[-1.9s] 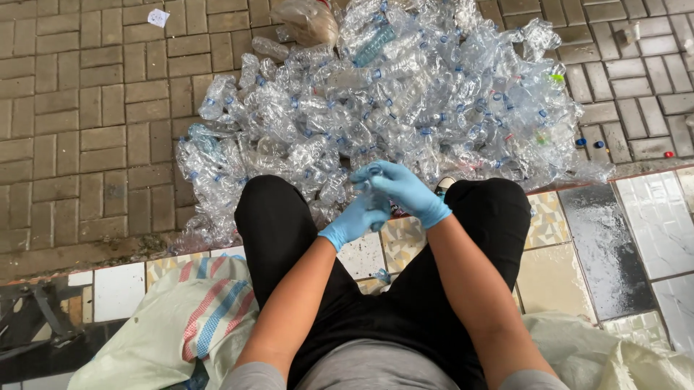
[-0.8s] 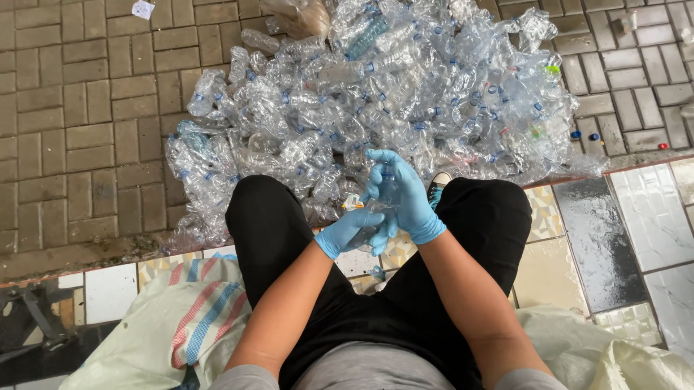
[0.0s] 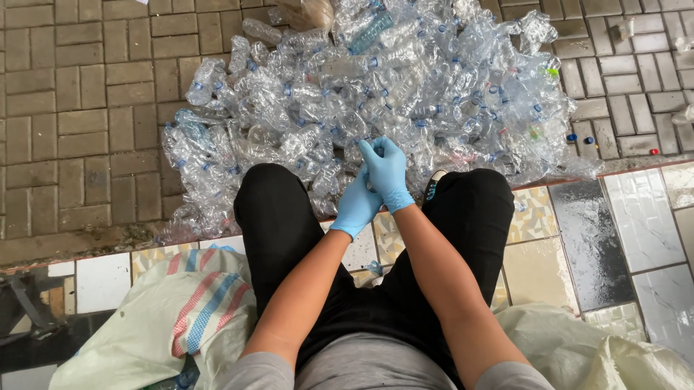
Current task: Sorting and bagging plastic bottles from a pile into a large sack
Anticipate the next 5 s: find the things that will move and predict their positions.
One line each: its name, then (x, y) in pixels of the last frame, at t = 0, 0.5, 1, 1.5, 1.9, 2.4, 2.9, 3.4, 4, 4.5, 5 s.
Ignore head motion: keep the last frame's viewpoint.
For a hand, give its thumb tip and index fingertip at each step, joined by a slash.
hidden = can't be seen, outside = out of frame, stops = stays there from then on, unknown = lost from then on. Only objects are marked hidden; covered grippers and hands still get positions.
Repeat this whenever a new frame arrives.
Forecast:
clear plastic bottle with blue neck ring: (374, 173) (369, 169) (367, 178) (368, 168) (368, 185) (364, 178) (359, 168) (353, 165) (369, 132) (357, 86) (351, 84)
left hand: (383, 190)/(372, 167) (372, 187)/(371, 182) (379, 192)/(377, 187) (377, 191)/(374, 179) (377, 216)/(378, 221) (373, 203)/(368, 212) (370, 188)/(372, 190) (353, 176)/(352, 174) (383, 162)/(368, 149) (375, 138)/(362, 109) (360, 111)/(356, 81)
right hand: (358, 144)/(366, 151) (362, 146)/(365, 152) (363, 156)/(364, 164) (365, 144)/(364, 148) (384, 156)/(351, 132) (343, 177)/(343, 160) (340, 169)/(351, 153) (339, 164)/(356, 152) (348, 124)/(359, 102) (326, 66)/(346, 16) (329, 80)/(337, 50)

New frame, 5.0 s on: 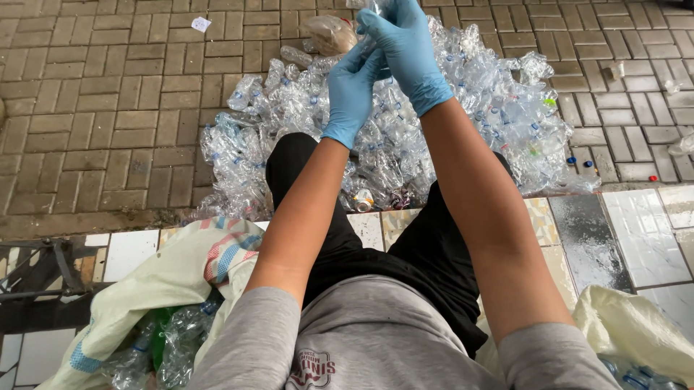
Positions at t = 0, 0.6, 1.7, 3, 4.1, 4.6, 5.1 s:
clear plastic bottle with blue neck ring: (375, 32) (390, 20) (325, 27) (90, 351) hidden hidden hidden
left hand: (380, 52)/(379, 33) (389, 29)/(395, 11) (312, 20)/outside outside (323, 45)/(305, 14) (398, 43)/(386, 13) (386, 78)/(375, 63)
right hand: (361, 15)/outside (392, 22)/outside (328, 31)/outside (89, 304)/(42, 261) (420, 27)/outside (484, 42)/(496, 12) unknown

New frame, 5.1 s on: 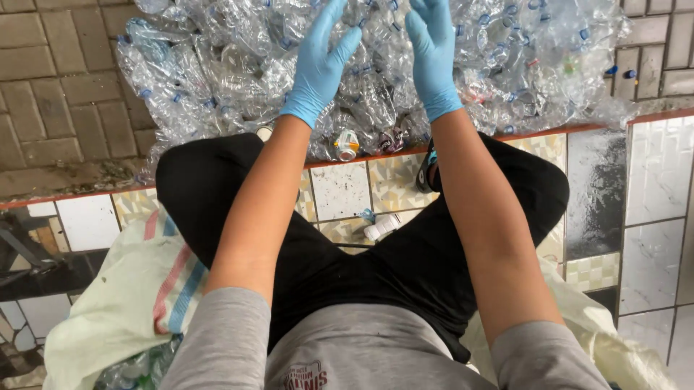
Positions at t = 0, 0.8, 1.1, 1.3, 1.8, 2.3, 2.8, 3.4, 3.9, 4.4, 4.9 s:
clear plastic bottle with blue neck ring: hidden (374, 35) (367, 34) (364, 22) (372, 2) (371, 158) (379, 206) (372, 139) (362, 116) (372, 100) (355, 78)
left hand: (359, 29)/outside (349, 48)/(331, 43) (359, 34)/(336, 49) (360, 39)/(346, 44) (372, 46)/(356, 26) (370, 207)/(383, 186) (329, 224)/(389, 220) (376, 199)/(366, 140) (364, 130)/(373, 123) (389, 146)/(385, 114) (365, 107)/(370, 112)

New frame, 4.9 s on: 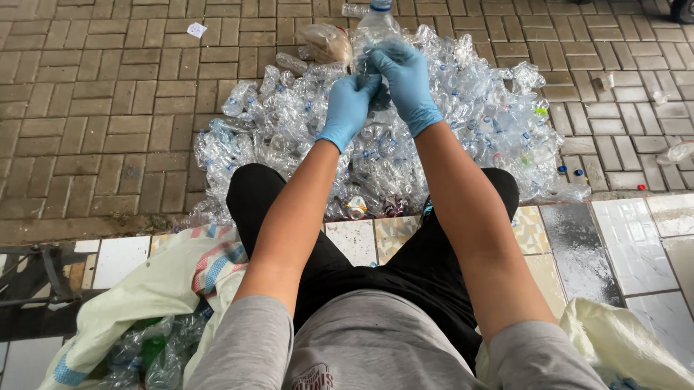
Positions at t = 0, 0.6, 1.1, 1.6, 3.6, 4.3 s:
clear plastic bottle with blue neck ring: (376, 52) (384, 64) (389, 87) (377, 74) (385, 68) (395, 68)
left hand: (380, 75)/(382, 86) (382, 100)/(385, 104) (377, 127)/(398, 126) (400, 126)/(376, 100) (403, 80)/(404, 88) (399, 89)/(401, 92)
right hand: (372, 55)/(368, 49) (375, 70)/(368, 48) (417, 54)/(377, 31) (361, 69)/(369, 48) (383, 32)/(382, 7) (388, 58)/(404, 44)

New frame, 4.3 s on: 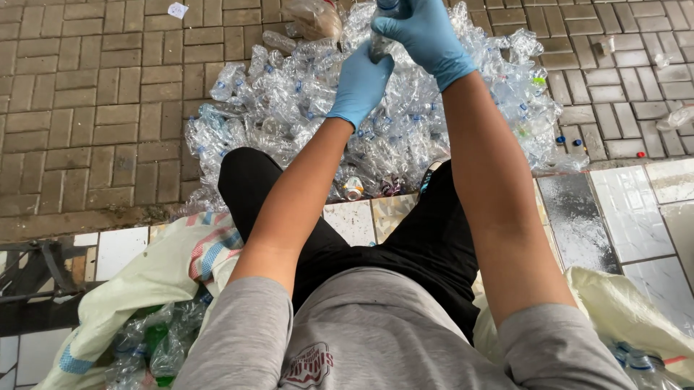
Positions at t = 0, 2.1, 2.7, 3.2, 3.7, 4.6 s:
clear plastic bottle with blue neck ring: hidden hidden hidden hidden (383, 142) (368, 115)
left hand: (387, 58)/(389, 61) (23, 313)/outside (324, 68)/(318, 55) (375, 77)/(375, 72) (360, 88)/(354, 85) (354, 95)/(339, 85)
right hand: (373, 24)/(389, 7) (30, 280)/(22, 278) (319, 64)/(318, 46) (396, 71)/(395, 65) (392, 135)/(395, 133) (372, 125)/(372, 123)

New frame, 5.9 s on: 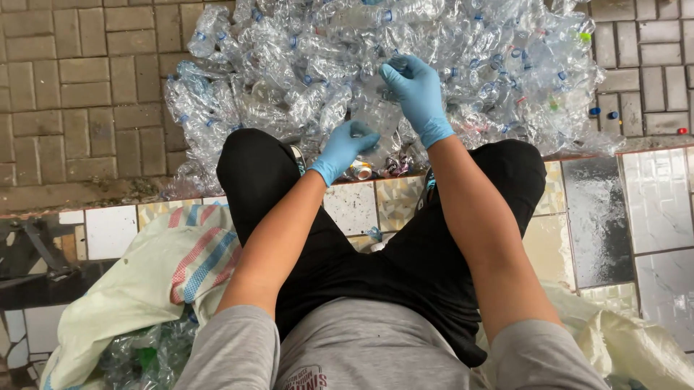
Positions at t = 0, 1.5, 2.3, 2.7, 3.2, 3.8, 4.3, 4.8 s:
clear plastic bottle with blue neck ring: (381, 110) (383, 103) (386, 117) (385, 118) (376, 101) (390, 131) (371, 110) (376, 96)
left hand: (386, 142)/(378, 135) (390, 132)/(396, 121) (380, 152)/(387, 156) (398, 146)/(398, 137) (384, 125)/(381, 118) (391, 157)/(394, 157) (394, 135)/(378, 122) (378, 120)/(365, 89)
right hand: (372, 70)/(383, 64) (374, 84)/(380, 71) (407, 98)/(364, 66) (368, 80)/(375, 84) (367, 75)/(379, 73) (384, 98)/(378, 91) (361, 99)/(365, 88) (372, 78)/(380, 71)

